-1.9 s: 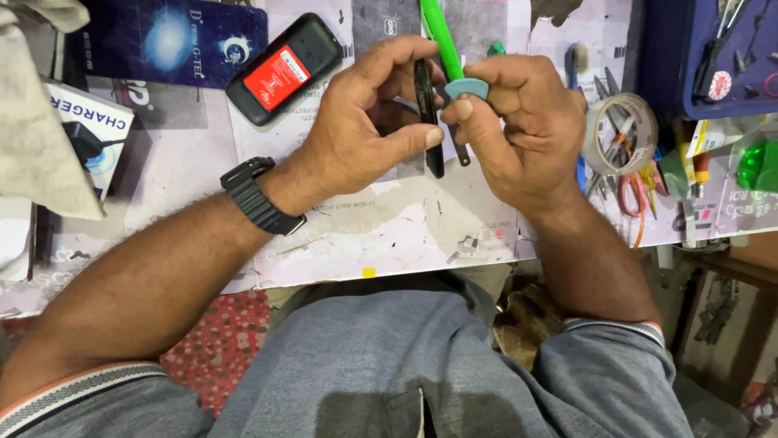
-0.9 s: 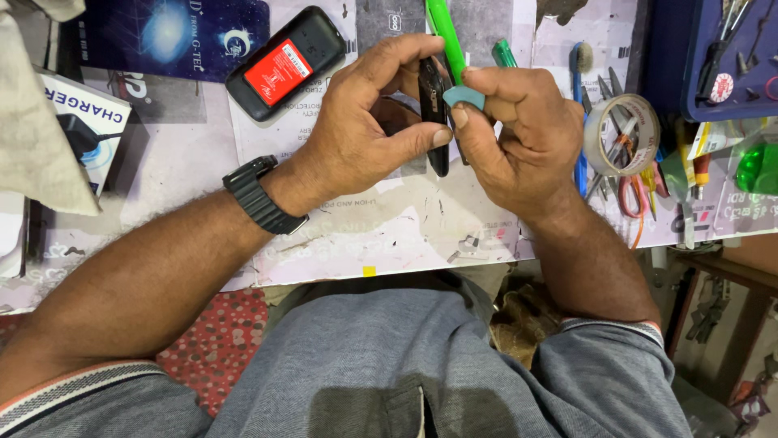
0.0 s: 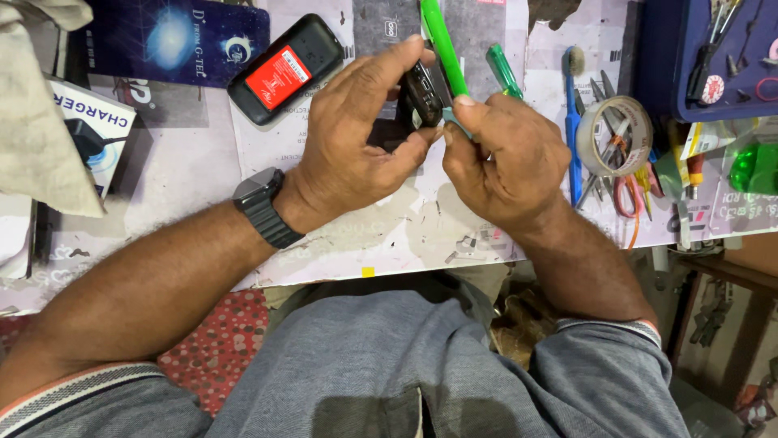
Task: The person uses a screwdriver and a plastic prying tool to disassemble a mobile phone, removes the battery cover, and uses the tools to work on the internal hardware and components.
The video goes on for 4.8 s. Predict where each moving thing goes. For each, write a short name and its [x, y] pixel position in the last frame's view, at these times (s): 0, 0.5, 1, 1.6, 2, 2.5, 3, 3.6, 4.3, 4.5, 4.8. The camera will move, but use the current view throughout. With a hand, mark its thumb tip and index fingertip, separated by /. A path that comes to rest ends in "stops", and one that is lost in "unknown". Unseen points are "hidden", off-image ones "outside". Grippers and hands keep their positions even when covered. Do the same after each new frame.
black keypad mobile phone: [421, 96] [434, 108] [441, 123] [443, 117] [444, 123] [412, 93] [393, 78] [393, 80] [401, 78] stops
light blue plastic prying pick: [453, 118] [465, 119] [469, 108] [473, 103] [490, 90] [501, 89] [455, 113] [449, 118] [449, 108] [446, 104] [443, 102]
left hand: [431, 130]/[410, 47] [416, 123]/[434, 61] [417, 116]/[446, 76] [419, 124]/[446, 79] [411, 114]/[446, 74] [427, 127]/[403, 39] [370, 42]/[372, 35] [365, 32]/[383, 38] [374, 40]/[383, 44] [379, 37]/[386, 44] [375, 36]/[379, 42]
right hand: [451, 119]/[467, 105] [461, 124]/[478, 97] [467, 110]/[479, 85] [474, 106]/[487, 82] [497, 97]/[505, 80] [494, 99]/[512, 75] [451, 115]/[459, 90] [444, 123]/[465, 100] [448, 112]/[463, 94] [444, 104]/[457, 88] [446, 104]/[450, 90]

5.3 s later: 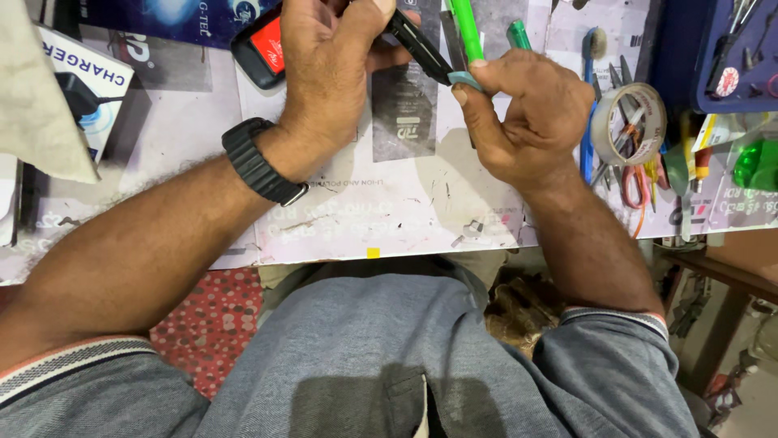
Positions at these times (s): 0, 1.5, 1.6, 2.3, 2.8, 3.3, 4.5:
black keypad mobile phone: [411, 39] [407, 29] [408, 30] [418, 34] [420, 99] [443, 115] [436, 104]
light blue plastic prying pick: [464, 80] [453, 78] [452, 76] [480, 59] [507, 51] [487, 101] [487, 97]
left hand: outside outside outside outside [439, 109]/[457, 91] [449, 133]/[465, 93] [445, 123]/[456, 89]
right hand: [460, 81]/[483, 70] [447, 80]/[471, 72] [448, 80]/[471, 71] [476, 69]/[505, 44] [503, 65]/[527, 32] [489, 94]/[502, 74] [489, 92]/[505, 72]

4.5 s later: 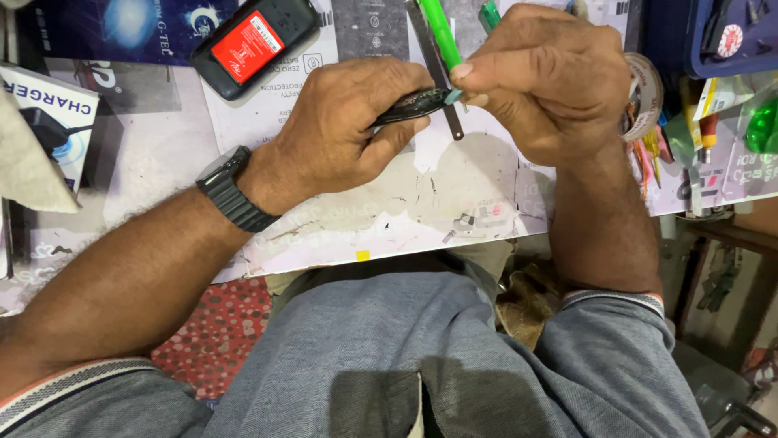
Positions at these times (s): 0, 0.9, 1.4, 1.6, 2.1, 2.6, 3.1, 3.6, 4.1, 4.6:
black keypad mobile phone: [407, 107] [380, 100] [378, 99] [388, 116] [397, 119] [404, 115] [387, 118] [373, 116] [372, 114] [375, 108]
light blue plastic prying pick: [453, 96] [431, 74] [441, 56] [442, 66] [437, 88] [437, 96] [439, 78] [429, 65] [425, 66] [427, 58]
left hand: [419, 124]/[425, 89] [356, 21]/[406, 56] [356, 24]/[414, 69] [367, 67]/[424, 106] [391, 104]/[421, 124] [392, 115]/[419, 122] [379, 88]/[419, 117] [347, 33]/[409, 92] [340, 30]/[399, 91] [342, 25]/[399, 84]
right hand: [456, 90]/[467, 70] [436, 79]/[440, 52] [448, 68]/[459, 40] [451, 70]/[454, 38] [447, 85]/[450, 58] [444, 94]/[448, 70] [439, 79]/[449, 48] [436, 75]/[444, 48] [430, 74]/[440, 55] [433, 67]/[443, 43]

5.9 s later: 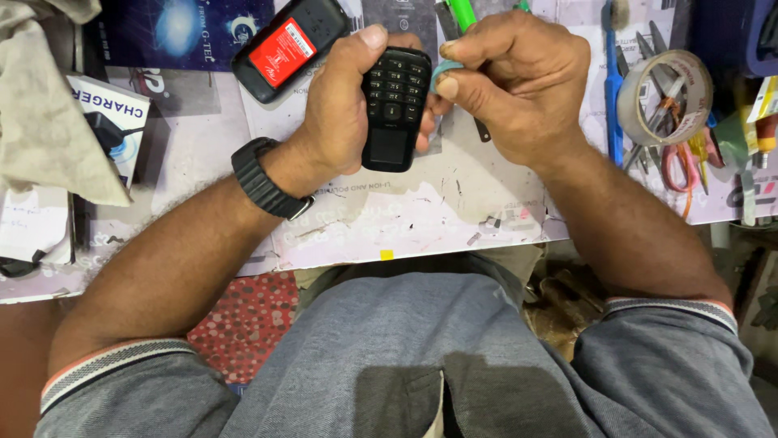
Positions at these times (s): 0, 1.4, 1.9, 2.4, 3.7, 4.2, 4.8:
black keypad mobile phone: [395, 108] [392, 91] [389, 83] [375, 75] [384, 47] [385, 56] [481, 69]
light blue plastic prying pick: [444, 72] [438, 71] [432, 79] [431, 91] hidden hidden hidden
left hand: [372, 18]/[427, 86] [357, 5]/[412, 75] outside/[401, 63] outside/[400, 38] outside/[407, 8] outside/[413, 10] [403, 11]/[450, 40]
right hand: [449, 74]/[454, 53] [445, 74]/[449, 54] [432, 85]/[440, 73] [434, 89]/[437, 72] [415, 91]/[437, 25] [424, 96]/[443, 39] [506, 55]/[499, 13]

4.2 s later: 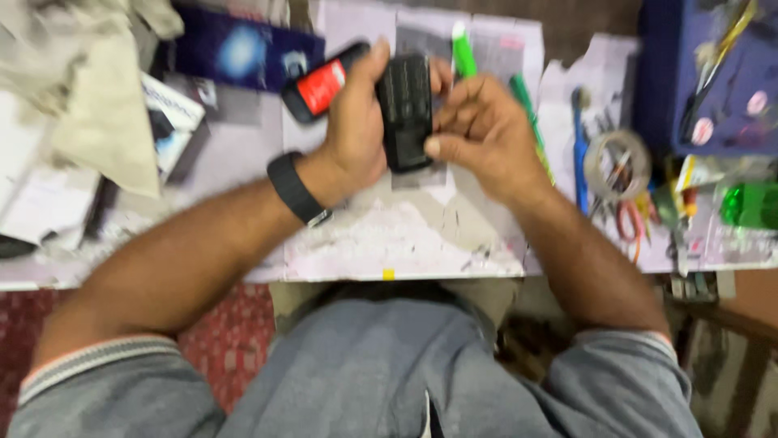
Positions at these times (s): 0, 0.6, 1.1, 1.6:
black keypad mobile phone: [406, 112] [480, 128] [450, 131] [449, 107]
left hand: [379, 41]/[433, 82] [425, 82]/[458, 106] [444, 116]/[462, 119] [444, 126]/[449, 98]
right hand: [431, 146]/[450, 105] [498, 120]/[495, 91] [469, 110]/[486, 95] [453, 133]/[490, 65]

